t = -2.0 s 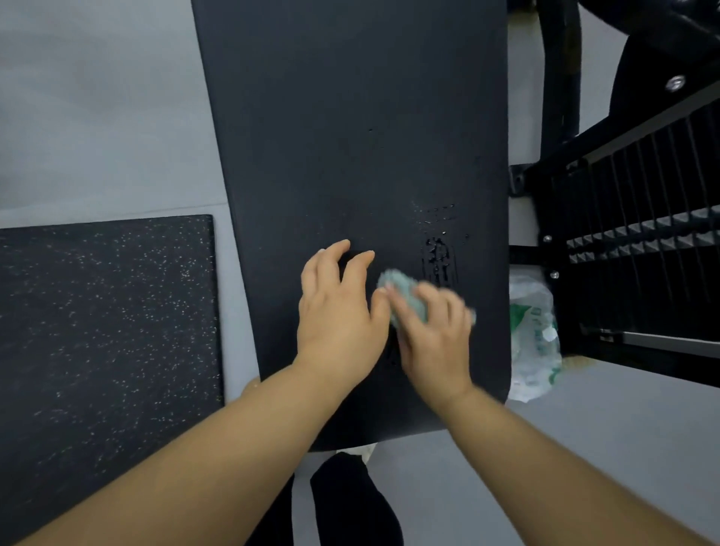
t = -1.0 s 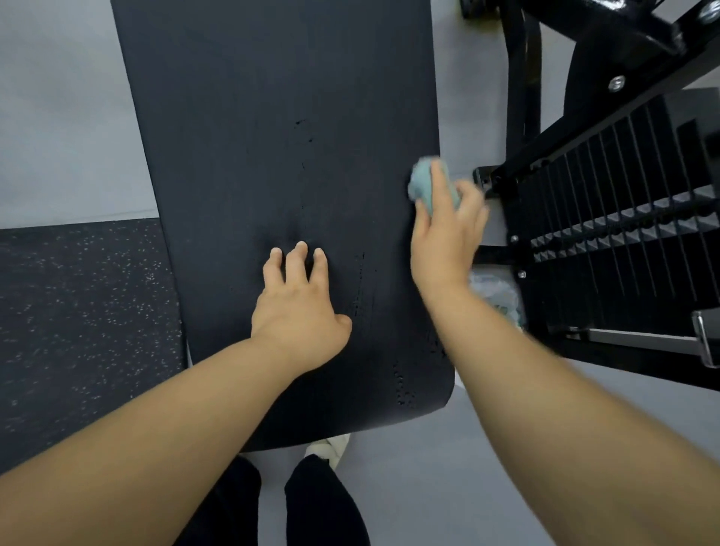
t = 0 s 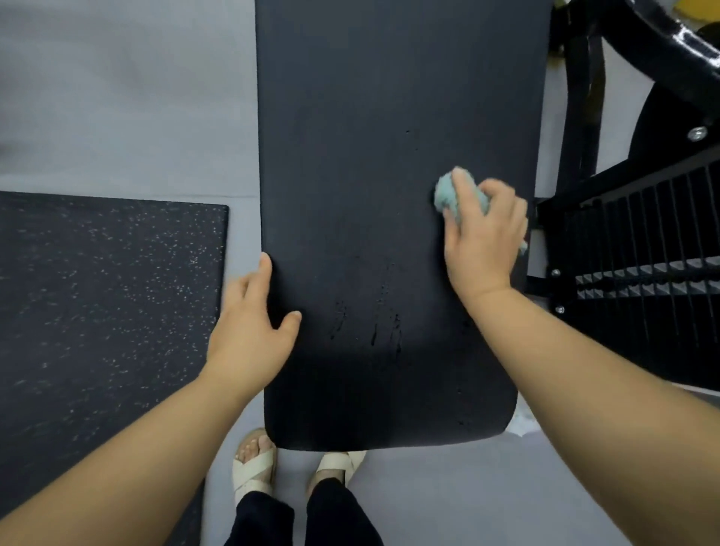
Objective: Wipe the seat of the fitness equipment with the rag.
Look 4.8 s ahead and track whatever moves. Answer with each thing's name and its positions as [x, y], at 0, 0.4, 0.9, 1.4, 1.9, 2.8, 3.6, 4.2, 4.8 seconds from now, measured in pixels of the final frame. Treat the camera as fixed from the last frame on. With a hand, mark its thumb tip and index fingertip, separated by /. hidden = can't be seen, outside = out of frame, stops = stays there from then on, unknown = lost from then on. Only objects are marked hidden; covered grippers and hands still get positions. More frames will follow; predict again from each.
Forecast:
light teal cleaning rag: [461, 198] [343, 319] [305, 376] [297, 389] [351, 400] [507, 301] [367, 271] [318, 346] [340, 407]
left hand: [297, 308]/[262, 246] [271, 308]/[265, 248] [257, 351]/[264, 311] [267, 390]/[271, 357] [336, 410]/[331, 369] [358, 366]/[345, 316] [306, 360]/[325, 328] [254, 390]/[273, 361] [281, 419]/[278, 380]
right hand: [450, 211]/[457, 172] [354, 318]/[317, 301] [307, 391]/[278, 370] [289, 402]/[268, 378] [330, 409]/[344, 385] [484, 316]/[502, 286] [379, 282]/[363, 257] [317, 357]/[303, 342] [350, 418]/[327, 398]

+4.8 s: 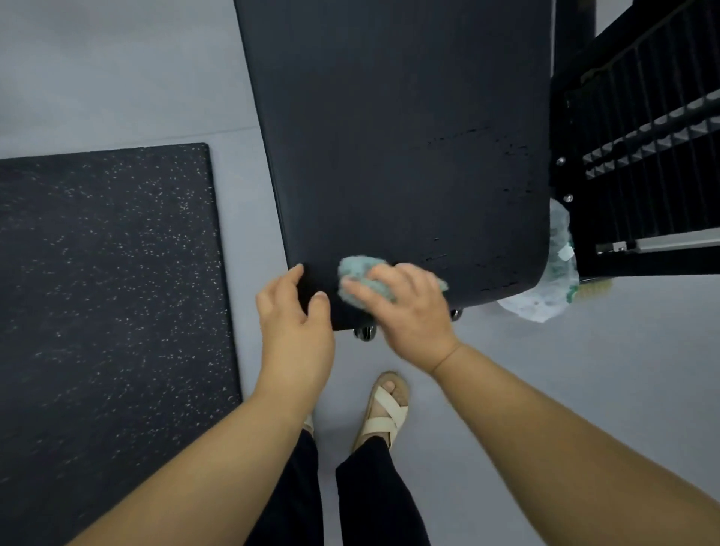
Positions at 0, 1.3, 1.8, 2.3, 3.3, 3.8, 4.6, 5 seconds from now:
light teal cleaning rag: [369, 280] [539, 155] [493, 121] [392, 46] outside [332, 26] [272, 118] [251, 15]
left hand: [312, 287]/[300, 257] [390, 256]/[380, 218] [300, 219]/[284, 180] [253, 196]/[262, 183] [264, 124]/[266, 132] [260, 108]/[256, 113] [260, 109]/[238, 104] outside
right hand: [380, 293]/[354, 271] [515, 172]/[533, 140] [457, 135]/[471, 103] [374, 72]/[376, 38] [359, 11]/outside [350, 53]/[317, 24] outside [330, 2]/outside

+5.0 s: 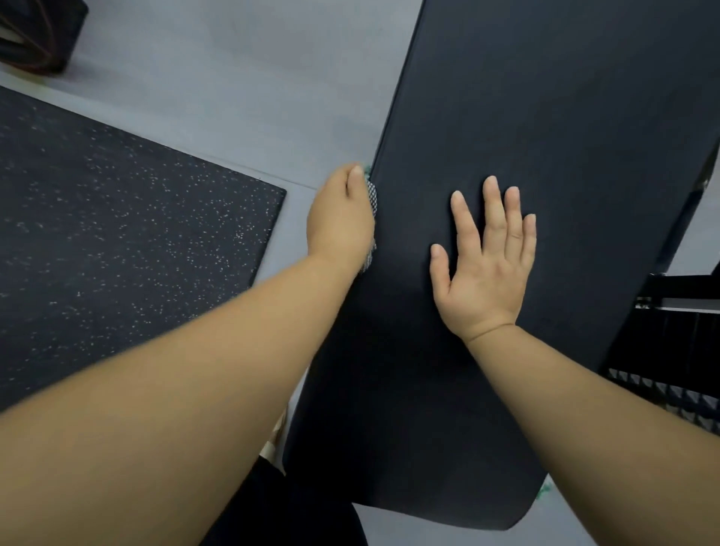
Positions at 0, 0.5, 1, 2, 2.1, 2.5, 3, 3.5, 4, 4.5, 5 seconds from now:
light teal cleaning rag: [370, 208] [381, 171] [396, 137] [431, 12] outside [434, 6] outside outside outside outside outside
left hand: [355, 171]/[364, 174] [383, 130]/[371, 116] [395, 71]/[383, 68] outside outside outside outside outside outside outside [657, 47]/outside
right hand: [439, 238]/[462, 191] [438, 241]/[461, 191] [485, 144]/[500, 117] [490, 142]/[507, 94] [490, 142]/[507, 94] [500, 126]/[515, 80] [583, 71]/[610, 18] [586, 77]/[615, 19] [610, 68]/[645, 39] outside outside

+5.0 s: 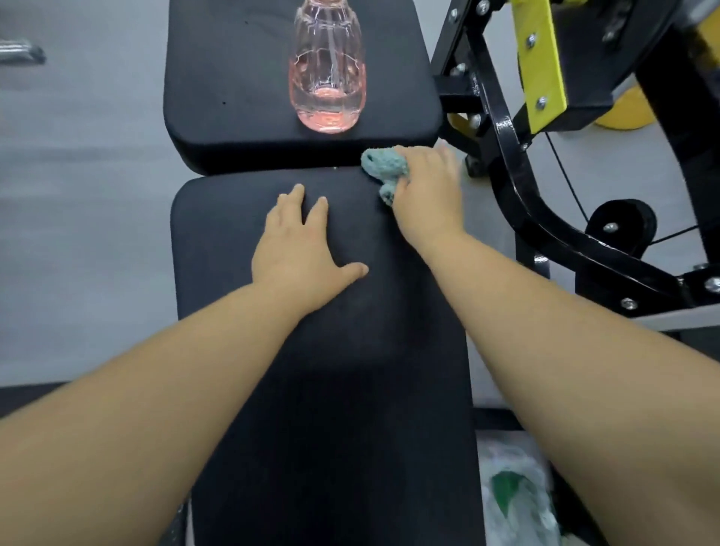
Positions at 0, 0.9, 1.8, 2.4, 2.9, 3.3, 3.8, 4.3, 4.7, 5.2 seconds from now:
light teal cleaning rag: [386, 170] [438, 164] [464, 289] [453, 294] [458, 365] [478, 514] [465, 416] [478, 499] outside outside
left hand: [367, 264]/[321, 192] [363, 284]/[322, 189] [366, 283]/[324, 192] [400, 442]/[375, 362] [397, 437]/[375, 361] [397, 436]/[375, 360] outside/[338, 503] outside outside outside
right hand: [407, 176]/[397, 145] [424, 151]/[424, 162] [465, 257]/[445, 277] [457, 266]/[444, 278] [472, 320]/[447, 344] [489, 475]/[465, 475] [474, 403]/[464, 397] [491, 485]/[478, 470] outside outside

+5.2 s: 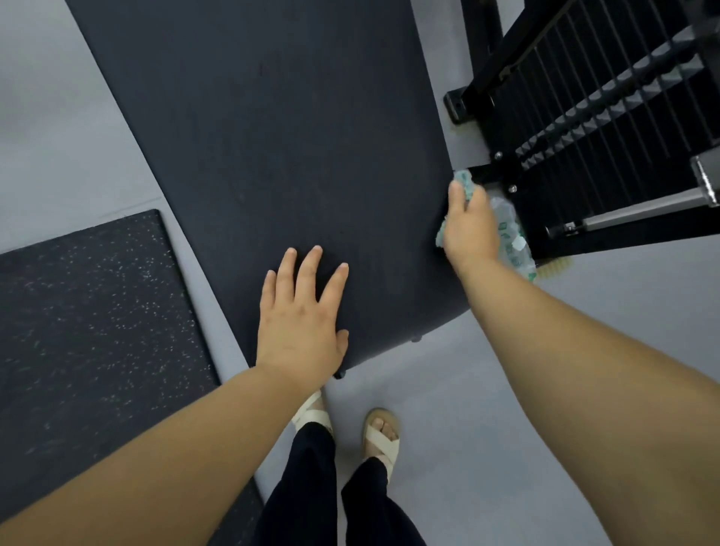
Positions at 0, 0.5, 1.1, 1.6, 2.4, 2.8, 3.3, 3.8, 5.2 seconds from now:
light teal cleaning rag: [457, 203] [467, 286] [459, 305] [309, 371] [267, 406] [244, 368] [243, 353] [249, 354] [430, 256]
left hand: [348, 320]/[340, 253] [346, 354]/[331, 288] [326, 361]/[311, 295] [292, 355]/[292, 296] [257, 368]/[300, 384] [237, 364]/[240, 357] [227, 347]/[236, 329] [250, 357]/[254, 345] [279, 310]/[249, 283]
right hand: [456, 183]/[450, 199] [486, 271]/[477, 270] [483, 295]/[459, 287] [310, 371]/[295, 357] [264, 395]/[242, 402] [330, 336]/[327, 304] [313, 335]/[326, 276] [317, 327]/[330, 271] [393, 251]/[418, 219]

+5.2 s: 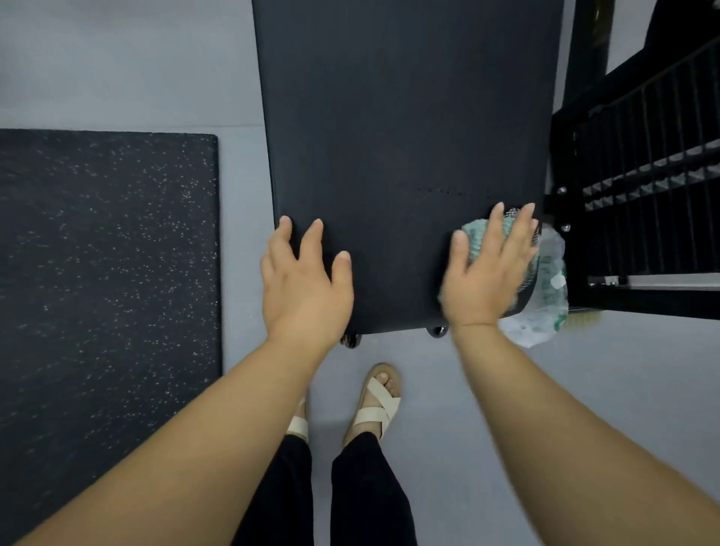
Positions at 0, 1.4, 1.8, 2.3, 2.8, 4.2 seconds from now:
light teal cleaning rag: [495, 248] [403, 146] [433, 122] [390, 184] [328, 60] outside
left hand: [336, 246]/[311, 213] [264, 186]/[283, 195] [304, 109]/[269, 99] [351, 89]/[306, 73] [281, 38]/[252, 41] outside
right hand: [460, 230]/[493, 208] [350, 146]/[389, 112] [424, 147]/[415, 113] [364, 218]/[354, 179] [295, 96]/[283, 48] outside

